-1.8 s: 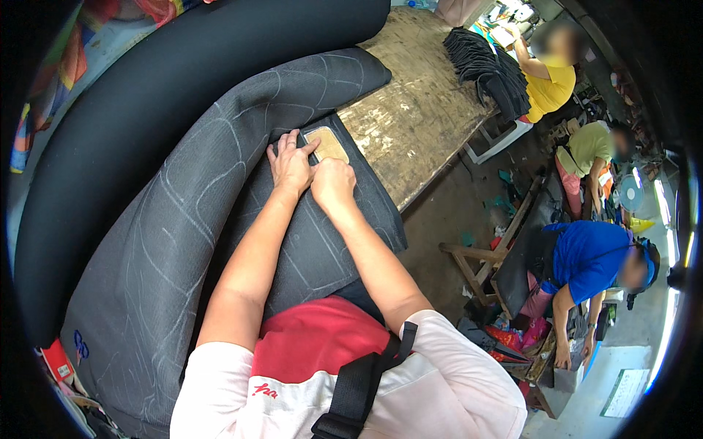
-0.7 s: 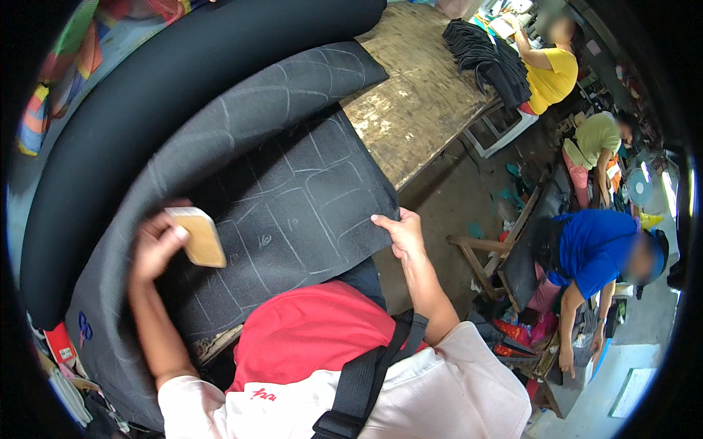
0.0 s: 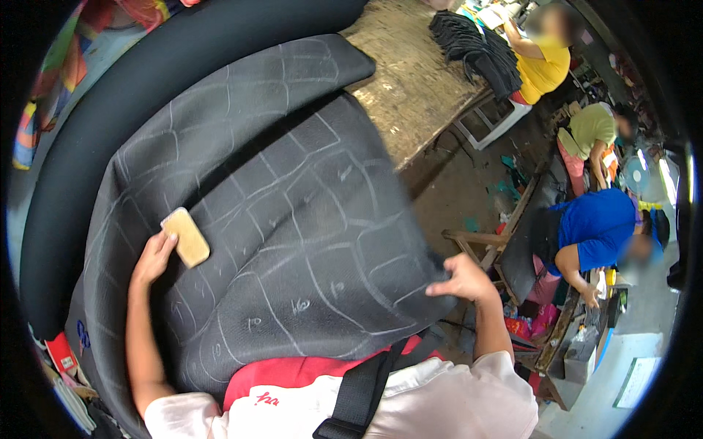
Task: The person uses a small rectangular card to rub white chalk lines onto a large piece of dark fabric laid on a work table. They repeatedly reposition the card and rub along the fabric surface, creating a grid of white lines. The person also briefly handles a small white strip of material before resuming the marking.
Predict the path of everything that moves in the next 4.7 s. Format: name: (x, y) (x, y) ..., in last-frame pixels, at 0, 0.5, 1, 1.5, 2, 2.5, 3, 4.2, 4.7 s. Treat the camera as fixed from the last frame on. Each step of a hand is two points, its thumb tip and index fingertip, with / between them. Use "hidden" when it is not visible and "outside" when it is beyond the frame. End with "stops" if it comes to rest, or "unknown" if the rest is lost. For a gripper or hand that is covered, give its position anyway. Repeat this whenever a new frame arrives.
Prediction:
tan rectangular template card: (186, 237) (234, 132) (327, 175) (344, 163) (349, 175) (335, 177) (343, 180) stops
large dark chalk-marked fabric: (247, 219) (245, 213) (235, 209) (229, 210) stops
left hand: (176, 235)/(181, 229) (217, 135)/(223, 138) (318, 170)/(311, 174) (324, 183)/(325, 171) (324, 190)/(316, 161) (330, 196)/(317, 143) (337, 202)/(334, 167) (336, 203)/(312, 151) (337, 204)/(330, 163)
right hand: (431, 283)/(442, 269) (274, 252)/(270, 210) (252, 291)/(243, 268) (359, 164)/(360, 156) (349, 167)/(341, 143) (333, 167)/(321, 145) (365, 165)/(359, 160) (322, 153)/(324, 155) (335, 152)/(336, 151)

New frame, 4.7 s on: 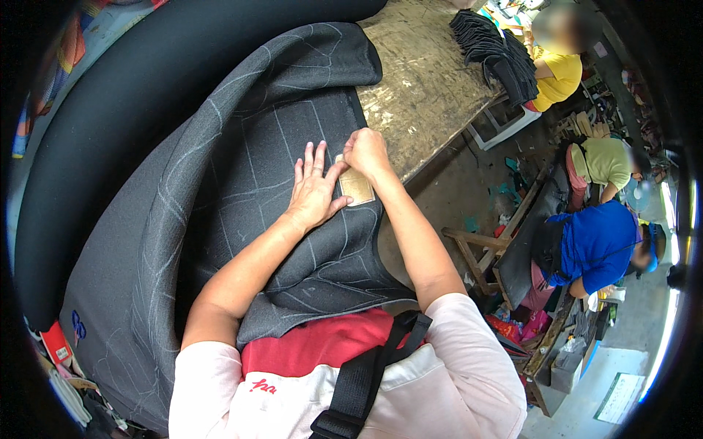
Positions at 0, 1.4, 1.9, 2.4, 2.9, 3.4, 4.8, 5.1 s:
tan rectangular template card: (355, 182) (348, 159) (340, 136) (340, 129) (341, 132) (343, 134) (283, 91) (278, 86)
large dark chalk-marked fabric: (233, 209) (233, 209) (233, 209) (233, 209) (233, 209) (233, 209) (251, 207) (247, 204)
small white chalk piece: hidden (390, 194) (397, 182) (351, 143) hidden hidden (404, 186) (414, 239)
left hand: (347, 202)/(343, 159) (334, 154)/(330, 149) (332, 154)/(331, 126) (337, 155)/(331, 123) (339, 160)/(326, 109) (338, 151)/(322, 107) (282, 99)/(271, 85) (277, 94)/(266, 81)
right hand: (348, 148)/(349, 146) (390, 194)/(390, 194) (395, 180)/(394, 181) (351, 145)/(350, 142) (335, 140)/(335, 136) (326, 109)/(331, 107) (406, 183)/(404, 189) (415, 237)/(410, 240)

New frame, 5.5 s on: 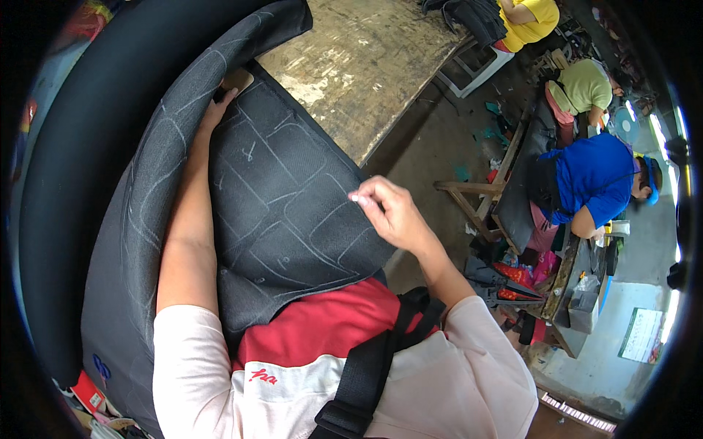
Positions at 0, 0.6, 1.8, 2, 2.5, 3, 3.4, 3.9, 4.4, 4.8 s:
tan rectangular template card: (236, 81) (287, 109) (304, 106) (312, 100) (316, 104) stops
large dark chalk-marked fabric: (231, 203) (242, 221) (223, 185) stops
small white chalk piece: (356, 198) (338, 174) (355, 148) (358, 149) (363, 146) (360, 148) (361, 148) (336, 118) hidden hidden
left hand: (235, 91)/(219, 77) (288, 133)/(276, 109) (313, 129)/(318, 115) (329, 125)/(329, 116) (347, 143)/(345, 113) (332, 129)/(330, 112) (345, 144)/(330, 112) (341, 137)/(330, 115) (342, 138)/(335, 120) (325, 118)/(324, 114)
right hand: (360, 201)/(362, 199) (343, 175)/(347, 173) (357, 146)/(356, 150) (359, 146)/(357, 150) (369, 141)/(364, 143) (360, 146)/(359, 150) (360, 146)/(359, 148) (340, 120)/(337, 114) (306, 116)/(303, 112) (301, 86)/(302, 80)

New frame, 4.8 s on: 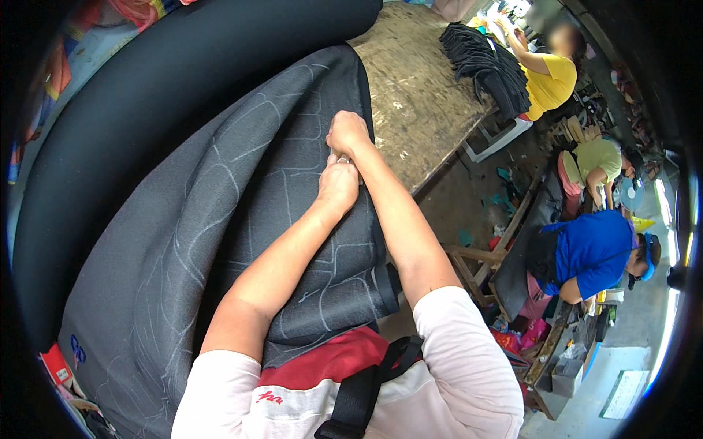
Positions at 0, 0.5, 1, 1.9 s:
tan rectangular template card: (347, 160) (349, 161) (348, 153) (326, 124)
small white chalk piece: hidden hidden (336, 181) (370, 163)
left hand: (350, 175)/(350, 170) (347, 173)/(345, 155) (343, 170)/(344, 151) (332, 141)/(327, 129)
right hand: (332, 138)/(334, 131) (361, 136)/(368, 133) (343, 183)/(343, 183) (371, 163)/(371, 165)

